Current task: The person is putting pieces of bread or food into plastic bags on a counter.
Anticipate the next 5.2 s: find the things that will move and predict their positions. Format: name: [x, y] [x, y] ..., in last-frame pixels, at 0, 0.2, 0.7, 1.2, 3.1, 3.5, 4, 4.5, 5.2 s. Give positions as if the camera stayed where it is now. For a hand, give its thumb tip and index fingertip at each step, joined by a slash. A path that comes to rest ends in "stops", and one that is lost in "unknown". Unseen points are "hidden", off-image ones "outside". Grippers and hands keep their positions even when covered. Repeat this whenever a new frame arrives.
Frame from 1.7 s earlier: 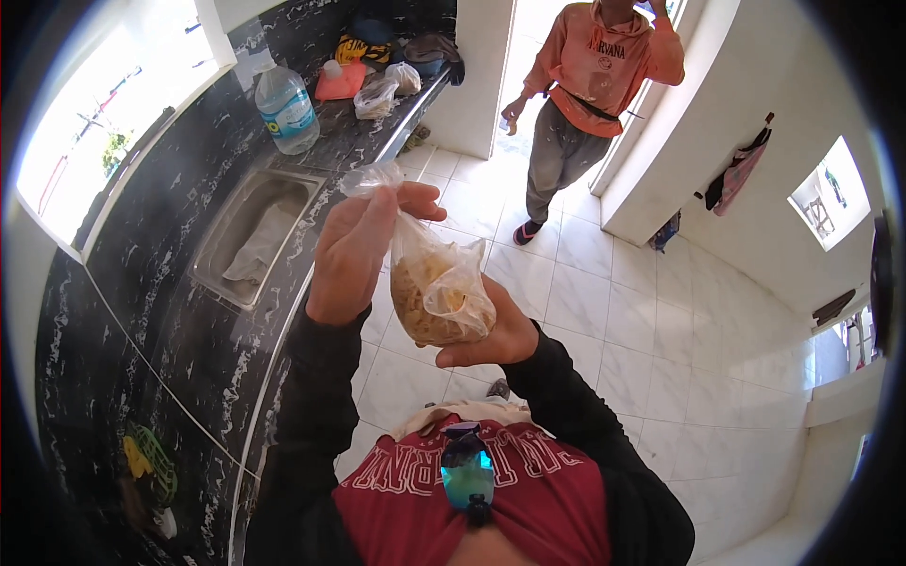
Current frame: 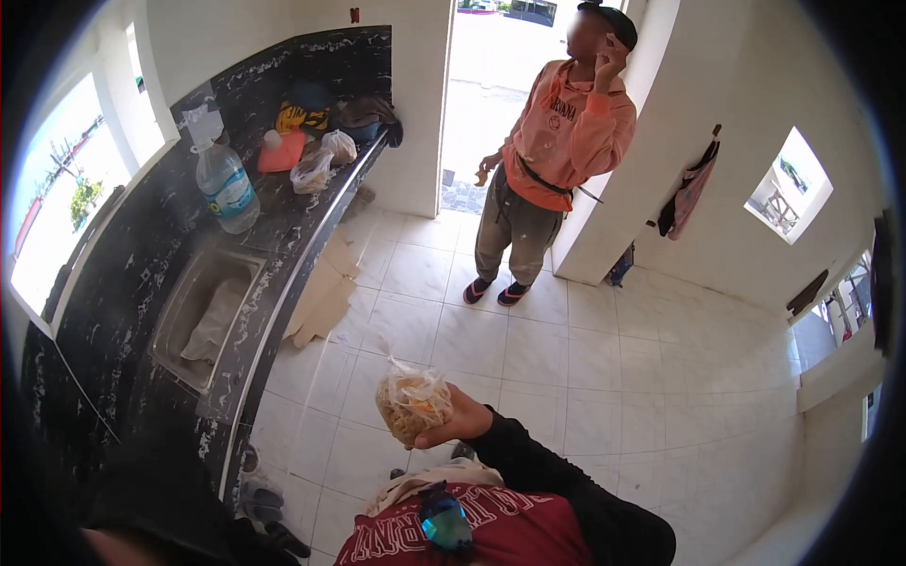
clear bag of noodles: [413, 403] [424, 403] [427, 419] [428, 394] [438, 355] [427, 355] [438, 361] [445, 348] [378, 390]
right hand: [421, 447]/[394, 399] [428, 447]/[405, 399] [429, 459]/[408, 414] [429, 437]/[405, 394] [428, 399]/[420, 352] [415, 402]/[424, 331] [458, 332]/[436, 324] [477, 313]/[462, 312] [414, 350]/[407, 337]

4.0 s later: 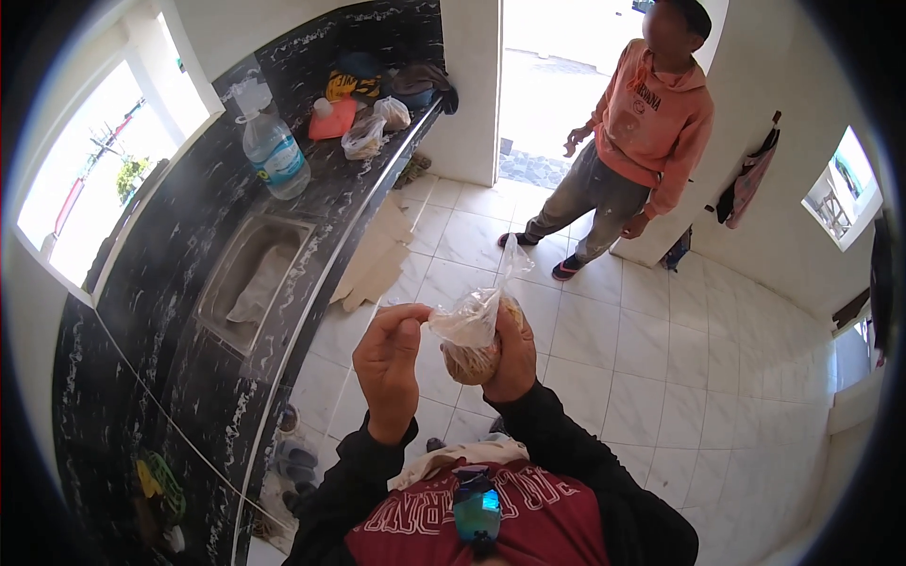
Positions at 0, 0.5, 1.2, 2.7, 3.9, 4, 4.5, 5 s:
clear bag of noodles: [476, 335] [485, 322] [409, 361] [406, 349] [417, 360] [409, 359] [464, 327] [502, 320]
left hand: [421, 328]/[419, 311] [458, 368]/[418, 314] [429, 387]/[382, 338] [439, 390]/[385, 310] [468, 398]/[400, 315] [462, 395]/[394, 314] [481, 397]/[415, 302] [512, 405]/[452, 286]
right hand: [500, 306]/[478, 296] [521, 287]/[505, 285] [447, 323]/[441, 309] [426, 284]/[423, 279] [436, 298]/[415, 296] [442, 306]/[416, 302] [445, 366]/[453, 285] [482, 358]/[490, 294]

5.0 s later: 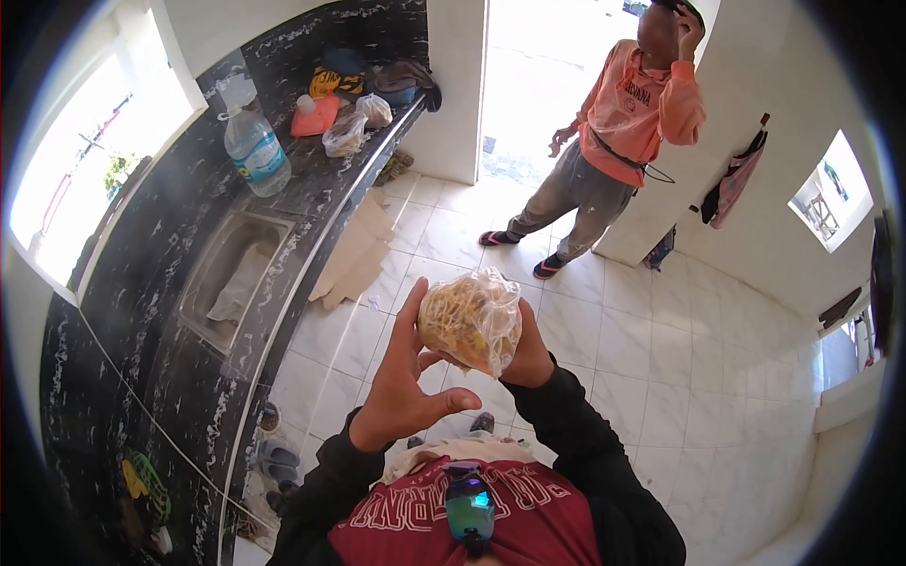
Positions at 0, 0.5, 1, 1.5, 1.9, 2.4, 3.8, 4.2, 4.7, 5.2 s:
clear bag of noodles: [470, 320] [392, 353] [351, 384] [311, 383] [293, 361] [348, 258] hidden hidden [313, 224] [290, 245]
left hand: [479, 408]/[420, 286] [426, 376]/[378, 303] [389, 411]/[330, 328] [334, 410]/[303, 340] [325, 380]/[299, 333] [369, 282]/[343, 228] [245, 161]/[237, 157] [252, 173]/[256, 180] [317, 235]/[311, 219] [282, 274]/[254, 252]
right hand: [450, 358]/[459, 293] [437, 367]/[418, 306] [403, 342]/[382, 324] [353, 370]/[326, 355] [308, 411]/[288, 331] [343, 294]/[339, 242] [257, 144]/[256, 144] [285, 214]/[276, 219] [313, 254]/[317, 260] [279, 284]/[267, 273]

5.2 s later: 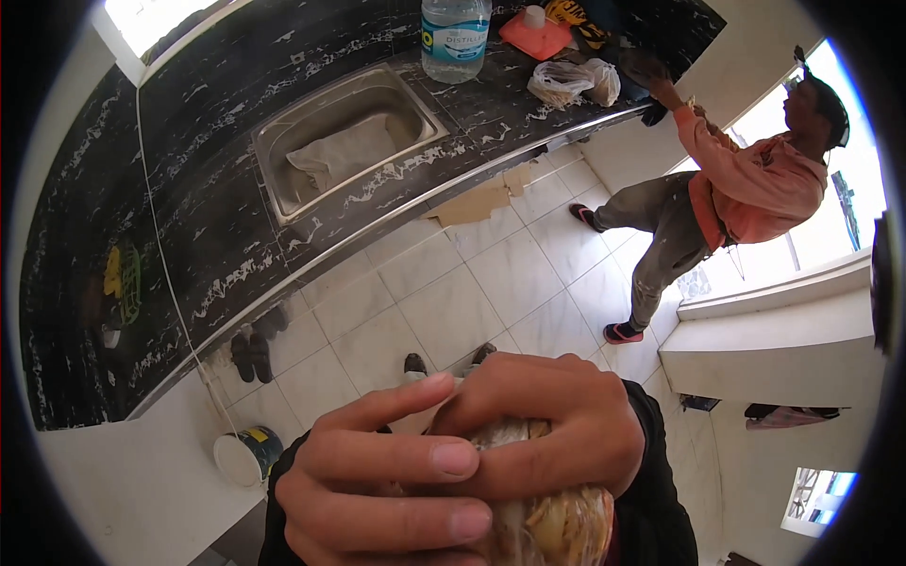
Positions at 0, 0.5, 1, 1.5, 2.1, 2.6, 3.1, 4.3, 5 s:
clear bag of noodles: [545, 507] [525, 521] [633, 516] [676, 516] [668, 477] [734, 332] [735, 215] [788, 222] [793, 162]
left hand: [503, 553]/outside [469, 541]/[464, 534] outside outside [598, 558]/[632, 518] [450, 344]/[436, 335] [509, 240]/[509, 239] [602, 55]/[599, 51] [628, 43]/[627, 42]
right hand: [472, 510]/[458, 479] [473, 498]/[468, 424] [572, 507]/[562, 470] [612, 518]/[609, 477] [646, 495]/[651, 401] [723, 349]/[726, 288] [727, 217]/[728, 192] [791, 219]/[795, 219] [802, 162]/[802, 159]

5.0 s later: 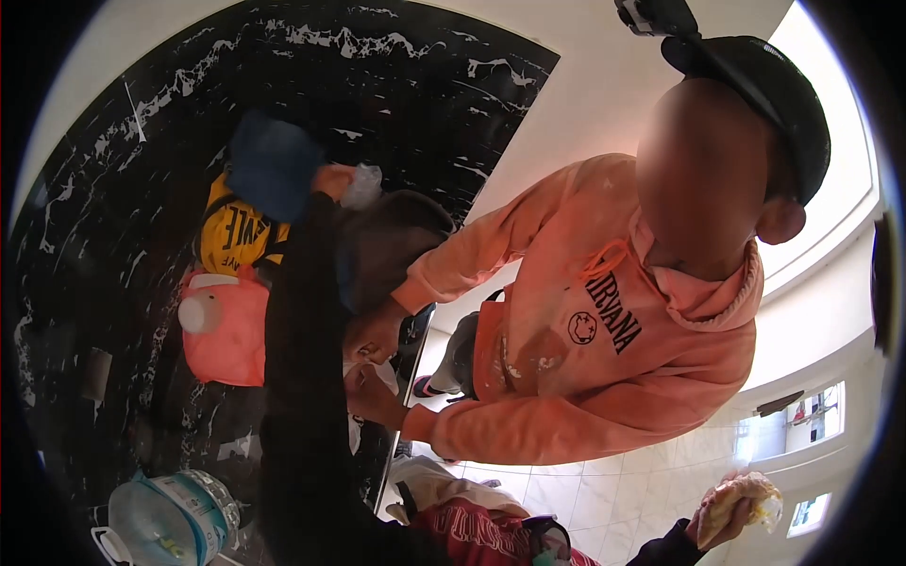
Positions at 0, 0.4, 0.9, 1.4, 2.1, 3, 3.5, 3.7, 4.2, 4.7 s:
clear bag of noodles: [736, 505] [727, 481] [709, 499] [687, 528] [686, 516] [660, 543] [648, 549] [638, 558] [650, 556] outside
empty translucent plastic bag: [361, 185] [322, 213] [317, 285] [312, 302] [306, 324] [306, 324] [306, 324] [326, 297] [258, 346] [295, 529]
left hand: [356, 180]/[355, 175] [293, 157]/[299, 158] [308, 246]/[303, 239] [307, 321]/[307, 312] [241, 443]/[240, 432] [358, 467]/[354, 461] [306, 385]/[308, 380] [310, 286]/[305, 277] [256, 387]/[242, 378] [293, 554]/[282, 547]
right hand: [751, 498]/[756, 477] [735, 475]/[739, 451] [712, 497]/[717, 471] [689, 527]/[693, 507] [686, 515]/[690, 495] [663, 542]/[668, 517] [648, 547]/[654, 523] [643, 556]/[647, 531] [652, 558]/[654, 534] outside

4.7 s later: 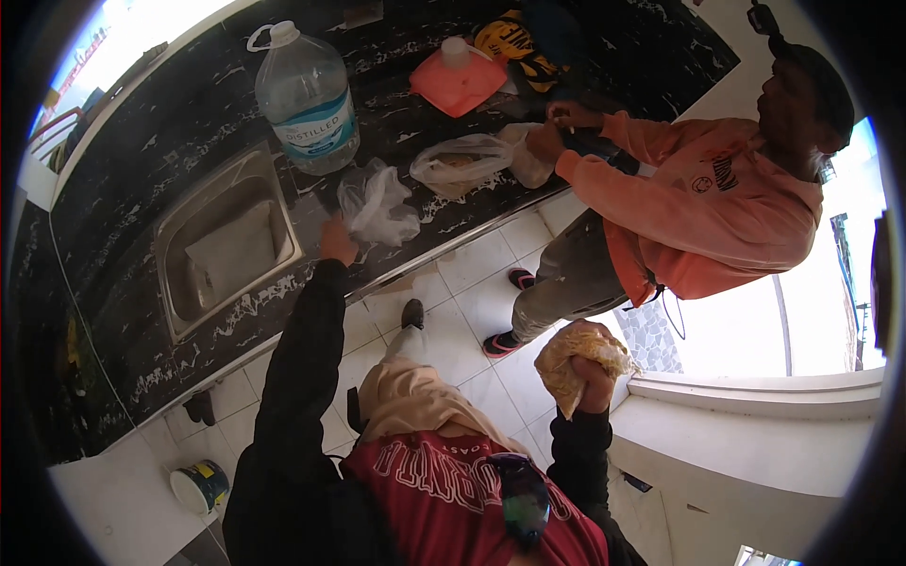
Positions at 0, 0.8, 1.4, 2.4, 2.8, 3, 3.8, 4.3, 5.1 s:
clear bag of noodles: [580, 361] [422, 261] [442, 246] [483, 203] [485, 229] [489, 266] [424, 266] [410, 310] [435, 415]
empty translucent plastic bag: [377, 204] [397, 216] [422, 219] [420, 214] [444, 194] [445, 202] [440, 192] stops
left hand: [343, 227]/[345, 212] [408, 259]/[401, 202] [427, 231]/[432, 215] [411, 239]/[428, 206] [429, 217]/[452, 178] [443, 195]/[450, 183] [413, 296]/[431, 246] [410, 370]/[416, 280] [442, 456]/[442, 382]
right hand: [579, 367]/[578, 328] [416, 261]/[410, 239] [431, 247]/[434, 233] [474, 198]/[474, 195] [476, 223]/[478, 210] [480, 264]/[482, 245] [412, 274]/[419, 264] [388, 337]/[409, 289] [419, 450]/[427, 389]

